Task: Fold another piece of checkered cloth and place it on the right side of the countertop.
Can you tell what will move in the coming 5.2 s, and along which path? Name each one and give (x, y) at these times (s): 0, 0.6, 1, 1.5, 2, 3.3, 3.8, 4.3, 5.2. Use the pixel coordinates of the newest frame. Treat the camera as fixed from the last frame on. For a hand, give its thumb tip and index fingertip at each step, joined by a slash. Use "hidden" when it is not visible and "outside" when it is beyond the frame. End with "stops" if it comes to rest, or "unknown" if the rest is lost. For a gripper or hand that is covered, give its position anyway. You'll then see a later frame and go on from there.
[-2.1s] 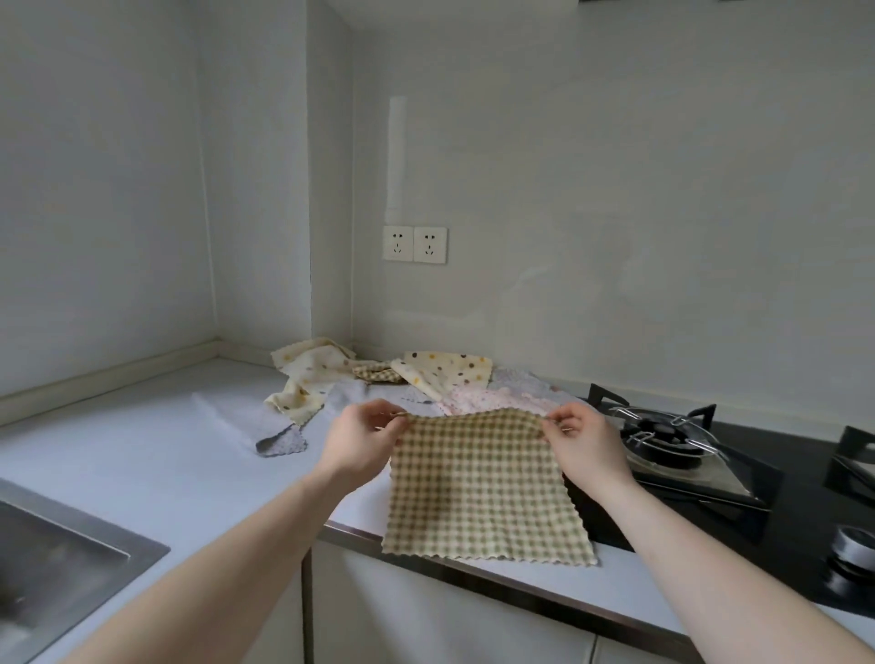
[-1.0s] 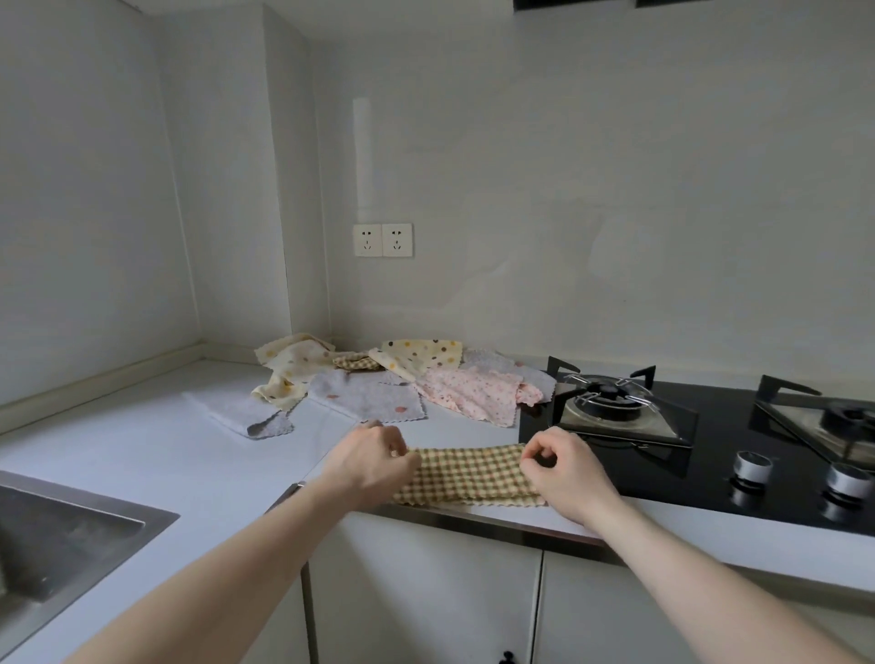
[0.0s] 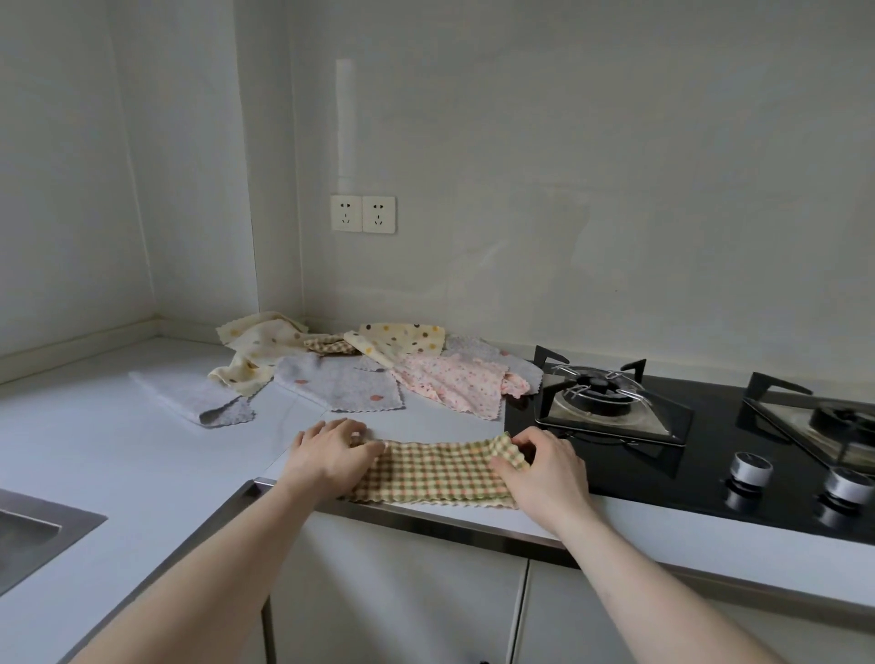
beige checkered cloth: (437, 472) (445, 469) (427, 465) (411, 466) (409, 467) (409, 449) (404, 447) (407, 448) (408, 428)
left hand: (380, 438)/(366, 427) (379, 438)/(365, 429) (367, 437)/(365, 428) (367, 431)/(373, 441) (385, 447)/(376, 430) (374, 429)/(377, 428) (370, 447)/(375, 448) (394, 434)/(363, 450) (378, 453)/(376, 442)
right hand: (494, 453)/(509, 448) (517, 434)/(519, 431) (467, 400)/(471, 384) (422, 415)/(430, 404) (434, 421)/(448, 420) (450, 433)/(432, 422) (444, 449)/(440, 447) (430, 436)/(439, 441) (430, 471)/(433, 449)

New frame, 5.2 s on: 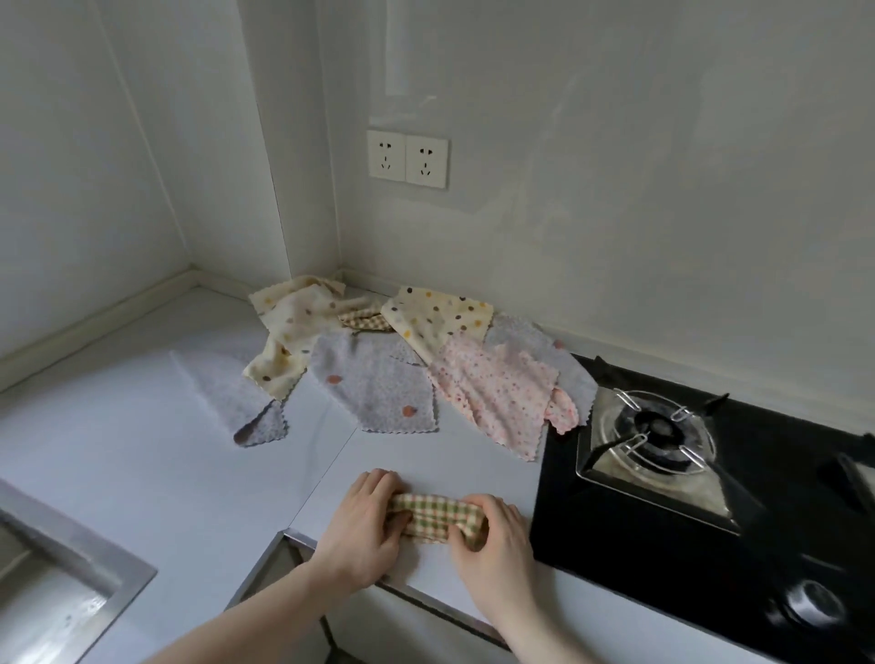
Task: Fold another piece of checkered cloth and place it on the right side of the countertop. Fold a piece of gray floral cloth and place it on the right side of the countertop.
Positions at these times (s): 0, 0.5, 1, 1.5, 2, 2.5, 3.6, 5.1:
beige checkered cloth: (435, 518) (805, 650) outside outside outside outside outside hidden
left hand: (404, 517)/(403, 500) (679, 584)/(669, 588) (808, 509)/(827, 519) outside outside outside outside (441, 479)/(432, 457)
right hand: (455, 540)/(461, 516) outside outside outside outside outside outside (631, 438)/(610, 403)

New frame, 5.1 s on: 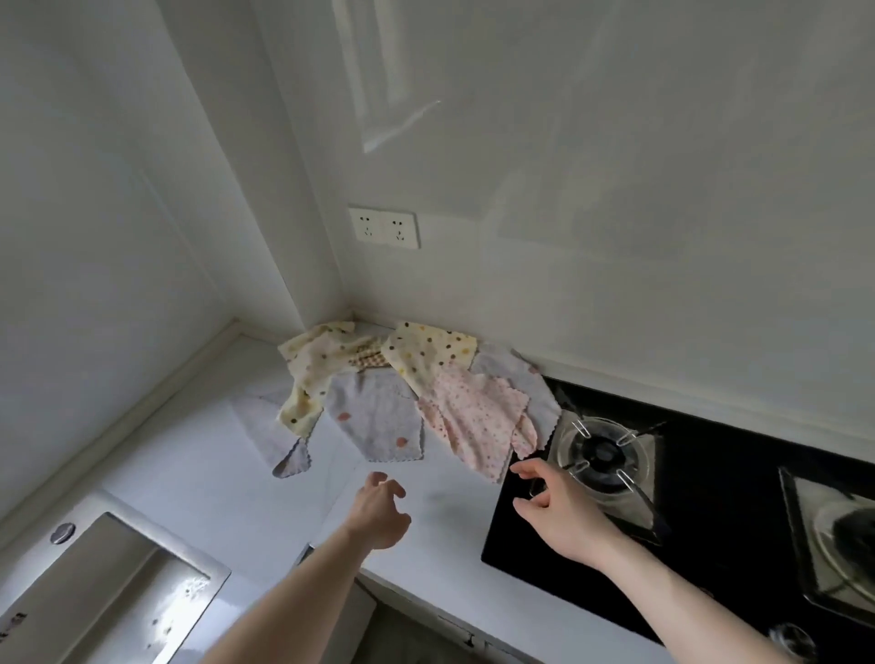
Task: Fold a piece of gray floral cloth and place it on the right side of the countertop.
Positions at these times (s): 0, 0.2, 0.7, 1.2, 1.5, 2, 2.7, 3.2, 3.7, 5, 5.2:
gray floral cloth: (375, 412) (375, 412) (380, 422) (357, 516) (364, 548) (438, 615) (409, 625) (411, 604) (447, 531) (444, 515) (443, 521)
left hand: (403, 515)/(402, 494) (383, 496)/(389, 473) (370, 441)/(376, 434) (351, 448)/(356, 434) (348, 521)/(345, 511) (338, 633)/(354, 644) (318, 636)/outside (319, 549)/(300, 569) (390, 470)/(386, 475) (368, 538)/(367, 539) (363, 567)/(363, 570)
right hand: (516, 501)/(511, 470) (495, 491)/(493, 465) (459, 507)/(464, 481) (351, 481)/(386, 428) (360, 529)/(364, 511) (460, 658)/outside outside (437, 581)/(453, 584) (459, 498)/(469, 483) (481, 560)/(468, 560) (485, 582)/(471, 572)

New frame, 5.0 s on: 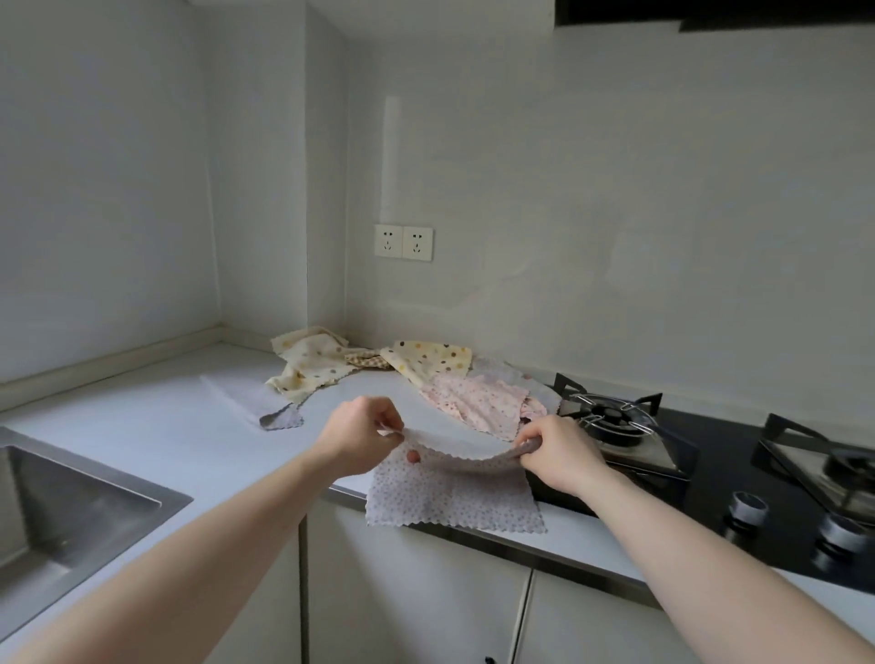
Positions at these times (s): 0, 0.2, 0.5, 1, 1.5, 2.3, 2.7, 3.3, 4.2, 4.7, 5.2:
gray floral cloth: (455, 486) (454, 496) (449, 496) (475, 495) (465, 497) (467, 491) (430, 492) (442, 487) (441, 477) (440, 460) (441, 463)
left hand: (398, 434)/(400, 428) (389, 470)/(393, 465) (390, 502)/(381, 504) (455, 493)/(450, 456) (435, 458)/(421, 437) (412, 451)/(400, 448) (398, 457)/(407, 451) (428, 467)/(409, 449) (418, 460)/(416, 461) (416, 458)/(420, 455) (428, 453)/(413, 470)
right hand: (528, 452)/(514, 454) (533, 483)/(513, 481) (522, 509)/(509, 515) (509, 479)/(525, 454) (516, 481)/(524, 473) (515, 451)/(516, 426) (423, 460)/(438, 432) (472, 450)/(477, 451) (470, 456)/(470, 449) (475, 468)/(468, 463) (469, 458)/(473, 473)

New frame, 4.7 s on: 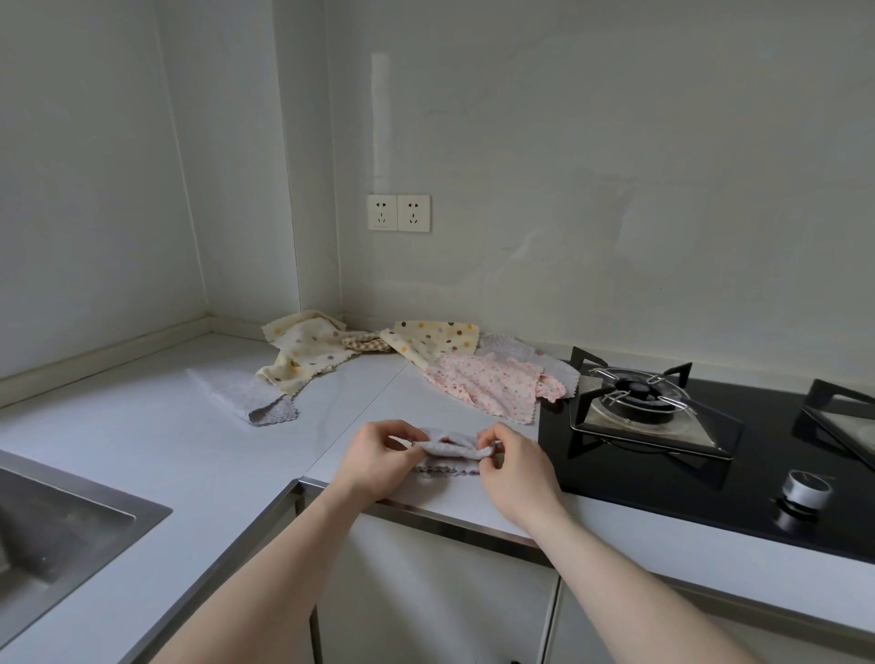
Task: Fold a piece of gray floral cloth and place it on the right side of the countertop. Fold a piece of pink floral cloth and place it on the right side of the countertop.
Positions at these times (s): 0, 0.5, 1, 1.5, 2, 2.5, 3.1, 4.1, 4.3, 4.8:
gray floral cloth: (450, 452) (452, 454) (452, 456) (452, 455) (513, 394) (679, 303) outside outside outside outside
left hand: (423, 450)/(428, 447) (436, 445)/(420, 464) (436, 446)/(407, 449) (428, 451)/(425, 441) (470, 431)/(437, 437) (587, 377)/(566, 357) (858, 290)/(848, 317) outside outside outside
right hand: (490, 458)/(482, 453) (483, 448)/(488, 464) (477, 452)/(495, 456) (471, 468)/(469, 443) (535, 450)/(540, 457) (705, 396)/(704, 389) outside outside outside outside

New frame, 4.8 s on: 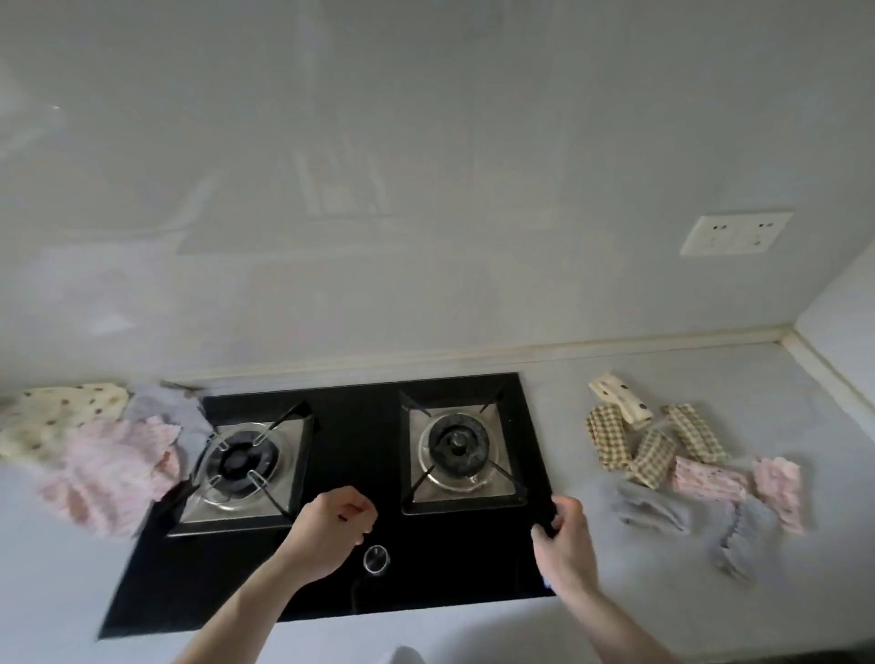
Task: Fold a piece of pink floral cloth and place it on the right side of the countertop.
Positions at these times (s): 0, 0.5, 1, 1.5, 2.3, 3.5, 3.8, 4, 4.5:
pink floral cloth: (109, 472) (109, 472) (109, 472) (63, 465) outside outside outside outside outside
left hand: (372, 517)/(377, 521) (135, 562)/(136, 544) (67, 565)/(97, 536) (2, 520)/(12, 498) outside outside outside outside outside
right hand: (543, 534)/(560, 509) (251, 532)/(256, 502) (116, 573)/(133, 534) (92, 575)/(105, 540) outside outside outside outside outside

